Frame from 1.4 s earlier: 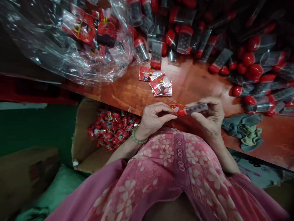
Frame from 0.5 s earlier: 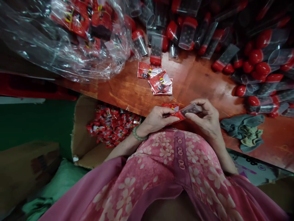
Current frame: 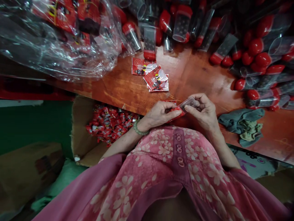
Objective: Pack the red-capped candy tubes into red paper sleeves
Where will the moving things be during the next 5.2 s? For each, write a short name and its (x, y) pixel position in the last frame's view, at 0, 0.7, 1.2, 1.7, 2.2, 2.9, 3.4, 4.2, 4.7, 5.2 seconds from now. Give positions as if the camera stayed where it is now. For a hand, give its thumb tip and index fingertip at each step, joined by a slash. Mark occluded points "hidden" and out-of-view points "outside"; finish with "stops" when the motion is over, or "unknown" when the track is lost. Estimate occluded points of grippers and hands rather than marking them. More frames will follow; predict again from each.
red-capped clear tube: (185, 106) (185, 112) (181, 118) hidden hidden hidden hidden hidden hidden hidden
red printed sleeve: (176, 113) (182, 118) (179, 121) hidden hidden hidden hidden hidden hidden hidden
red printed sleeve: (169, 103) (169, 103) (169, 103) (166, 107) (170, 102) (169, 107) (170, 106) (166, 105) (163, 105) (163, 105)
red-capped clear tube: (210, 34) (210, 34) (210, 34) (210, 34) (210, 34) (215, 33) (181, 75) (180, 89) (175, 99) (186, 97)
left hand: (184, 114)/(181, 115) (196, 113)/(184, 118) (192, 112)/(185, 119) unknown
right hand: (183, 108)/(188, 102) (192, 108)/(186, 105) (181, 117)/(178, 105) (172, 113)/(170, 104) (169, 108)/(168, 106) (201, 40)/(218, 27) (205, 68)/(206, 62) (179, 85)/(184, 80) (167, 106)/(178, 90) (182, 103)/(181, 94)

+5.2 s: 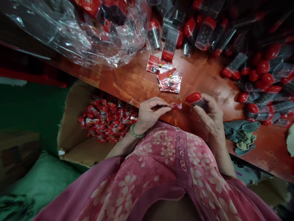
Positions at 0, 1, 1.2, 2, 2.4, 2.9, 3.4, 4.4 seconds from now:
red printed sleeve: (175, 106) (171, 112) (169, 111) (172, 113) (170, 115) (171, 114) (170, 102) (167, 67)
red-capped clear tube: (197, 101) (187, 111) (184, 112) (183, 113) (181, 116) (180, 114) (178, 98) (176, 88)
left hand: (171, 108)/(168, 108) (173, 110)/(170, 112) (174, 114)/(173, 113) (178, 118)/(172, 121) (177, 122)/(173, 120) (178, 117)/(176, 114) unknown
right hand: (194, 107)/(193, 97) (187, 115)/(181, 112) (184, 115)/(178, 113) (183, 116)/(179, 114) (182, 118)/(178, 116) (181, 119)/(178, 116) (179, 103)/(174, 96) (177, 94)/(174, 88)

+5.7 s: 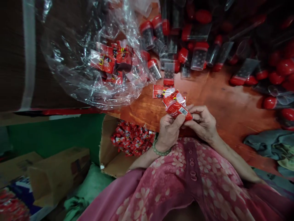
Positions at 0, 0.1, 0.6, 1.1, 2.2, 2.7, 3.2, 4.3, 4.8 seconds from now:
red printed sleeve: (178, 111) (180, 114) (154, 124) hidden hidden hidden hidden hidden hidden
red-capped clear tube: (182, 114) (183, 115) (155, 124) hidden hidden hidden hidden hidden hidden
red-capped clear tube: hidden hidden hidden hidden outside (260, 126) (231, 122) (200, 108) (197, 113)
red printed sleeve: (174, 99) (174, 99) (174, 99) (174, 99) (174, 99) (176, 99) (178, 103) (180, 115) (181, 124)
crumpled grey-green cloth: (273, 149) (273, 149) (273, 149) (272, 140) (285, 152) (285, 149) stops
left hand: (186, 115)/(191, 113) (187, 117)/(193, 113) (161, 127)/(164, 121) (159, 138)/(161, 122) (266, 141)/(257, 137) (178, 97)/(172, 94) (179, 96)/(175, 101) (182, 109)/(183, 102) (186, 120)/(180, 123)
right hand: (183, 125)/(189, 115) (183, 128)/(188, 120) (178, 138)/(178, 128) (272, 148)/(289, 140) (284, 115)/(285, 107) (268, 125)/(262, 119) (225, 124)/(226, 118) (184, 114)/(192, 107) (182, 119)/(188, 113)

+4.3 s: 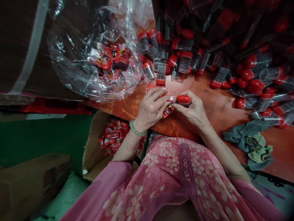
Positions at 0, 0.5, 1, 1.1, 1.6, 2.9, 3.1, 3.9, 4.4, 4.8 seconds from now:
red-capped clear tube: (183, 101) (181, 106) (183, 108) (189, 105) (187, 114) (185, 120) (186, 120) (183, 119) (189, 111) (191, 109)
red printed sleeve: (168, 109) (168, 116) (169, 114) (170, 114) (171, 116) (173, 122) (173, 123) (171, 126) (178, 112) (180, 108)
left hand: (170, 104)/(171, 98) (173, 112)/(168, 117) (175, 119)/(167, 120) (174, 118)/(167, 119) (174, 119)/(172, 117) (178, 123)/(173, 126) (177, 122)/(173, 126) (178, 124)/(165, 128) (174, 116)/(178, 115) (184, 110)/(181, 114)
right hand: (170, 106)/(178, 102) (169, 111)/(175, 107) (173, 115)/(176, 108) (179, 113)/(180, 104) (176, 122)/(175, 115) (181, 129)/(179, 124) (184, 130)/(179, 125) (178, 128)/(178, 125) (183, 113)/(183, 113) (186, 110)/(185, 109)

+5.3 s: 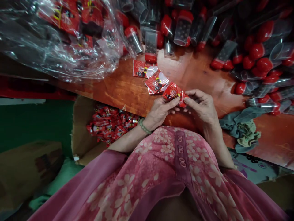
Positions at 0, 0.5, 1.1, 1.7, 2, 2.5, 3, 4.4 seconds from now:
red-capped clear tube: (186, 100) (188, 99) (188, 103) (192, 99) (190, 97) (193, 96) (191, 94) (188, 93)
red printed sleeve: (174, 95) (176, 91) (178, 90) (182, 82) (183, 83) (185, 82) (187, 80) (184, 81)
left hand: (183, 99)/(181, 103) (185, 101)/(182, 102) (187, 99)/(182, 100) (188, 92)/(185, 96) (194, 92)/(187, 92) (195, 88)/(190, 93) (194, 86)/(193, 89) (197, 88)/(195, 91)
right hand: (182, 99)/(182, 97) (185, 97)/(186, 95) (188, 105)/(187, 100) (191, 100)/(191, 94) (187, 103)/(189, 95) (192, 98)/(192, 93) (197, 95)/(191, 93) (192, 97)/(186, 97)

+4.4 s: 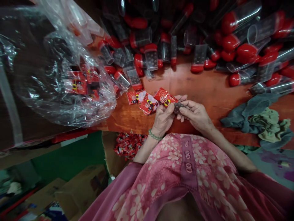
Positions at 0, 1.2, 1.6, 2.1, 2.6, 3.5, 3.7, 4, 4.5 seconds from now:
red-capped clear tube: (175, 106) (168, 115) (160, 122) (122, 140) hidden hidden hidden hidden hidden
red printed sleeve: (165, 99) (165, 112) (157, 119) (121, 140) hidden hidden hidden hidden hidden
red-capped clear tube: (134, 79) (134, 79) (134, 79) (134, 79) (134, 79) (134, 79) (134, 79) (134, 79) (143, 86)
left hand: (177, 103)/(182, 101) (166, 119)/(177, 122) (157, 130)/(171, 131) (124, 146)/(136, 143) (116, 142)/(110, 137) (153, 109)/(155, 103) (153, 108)/(157, 108) (157, 108)/(157, 109) (150, 106)/(150, 108)
right hand: (178, 110)/(177, 108) (174, 123)/(180, 123) (166, 129)/(175, 131) (146, 140)/(148, 138) (161, 104)/(153, 99) (163, 106)/(160, 108) (162, 107)/(160, 109) (138, 85)/(138, 82) (128, 78)/(129, 71)

